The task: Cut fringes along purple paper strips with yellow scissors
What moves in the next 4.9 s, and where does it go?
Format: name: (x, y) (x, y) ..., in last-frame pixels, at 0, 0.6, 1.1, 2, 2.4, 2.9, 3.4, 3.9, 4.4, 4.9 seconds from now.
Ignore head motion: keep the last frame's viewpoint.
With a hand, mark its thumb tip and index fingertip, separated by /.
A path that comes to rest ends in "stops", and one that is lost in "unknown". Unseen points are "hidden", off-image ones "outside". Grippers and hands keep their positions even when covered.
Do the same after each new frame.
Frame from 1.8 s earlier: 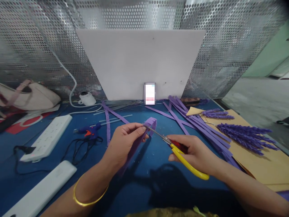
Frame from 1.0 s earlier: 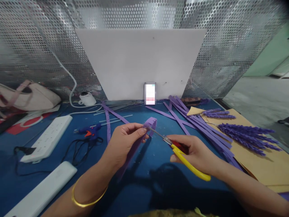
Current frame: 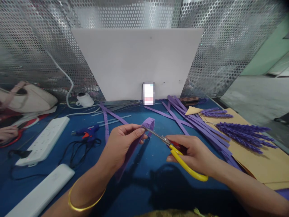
right hand: (164, 158)/(166, 150) (165, 159)/(168, 154) (168, 161)/(168, 157) (165, 156)/(170, 155) (164, 158)/(163, 144) (165, 158)/(165, 150) (164, 157)/(167, 152) (164, 156)/(166, 150) (165, 159)/(164, 154) (164, 160)/(163, 145)

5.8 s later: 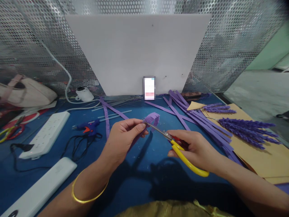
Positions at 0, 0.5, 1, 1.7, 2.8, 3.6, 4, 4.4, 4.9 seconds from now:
right hand: (165, 153)/(166, 143) (166, 153)/(167, 144) (167, 154)/(170, 152) (165, 155)/(164, 139) (165, 152)/(167, 146) (167, 153)/(168, 149) (165, 154)/(164, 142) stops

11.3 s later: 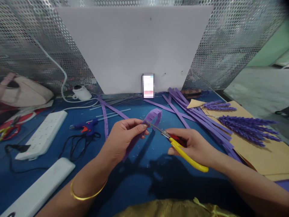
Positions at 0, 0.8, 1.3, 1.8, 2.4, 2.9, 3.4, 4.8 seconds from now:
right hand: (164, 152)/(162, 143) (165, 151)/(163, 137) (164, 152)/(164, 142) (167, 153)/(165, 148) (163, 151)/(164, 139) (163, 152)/(168, 147) (163, 151)/(166, 143) (163, 151)/(163, 135)

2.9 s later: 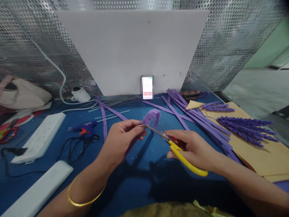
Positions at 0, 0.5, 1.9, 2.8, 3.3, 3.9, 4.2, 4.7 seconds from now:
yellow-handled scissors: (173, 145) (172, 144) (172, 143) (172, 143) (171, 143) (171, 143) (176, 147) (175, 165)
purple paper strip: (148, 119) (147, 118) (148, 118) (148, 118) (149, 118) (151, 119) (153, 127) (155, 141)
left hand: (149, 126)/(147, 127) (149, 126)/(147, 126) (148, 126)/(146, 126) (149, 125)/(145, 126) (149, 127)/(147, 129) (150, 127)/(148, 129) (153, 132)/(152, 134) (153, 147)/(151, 152)
right hand: (162, 154)/(168, 149) (162, 153)/(165, 145) (162, 153)/(162, 137) (163, 152)/(164, 142) (162, 153)/(164, 145) (163, 152)/(162, 147) (168, 157)/(166, 154) (168, 174)/(168, 173)

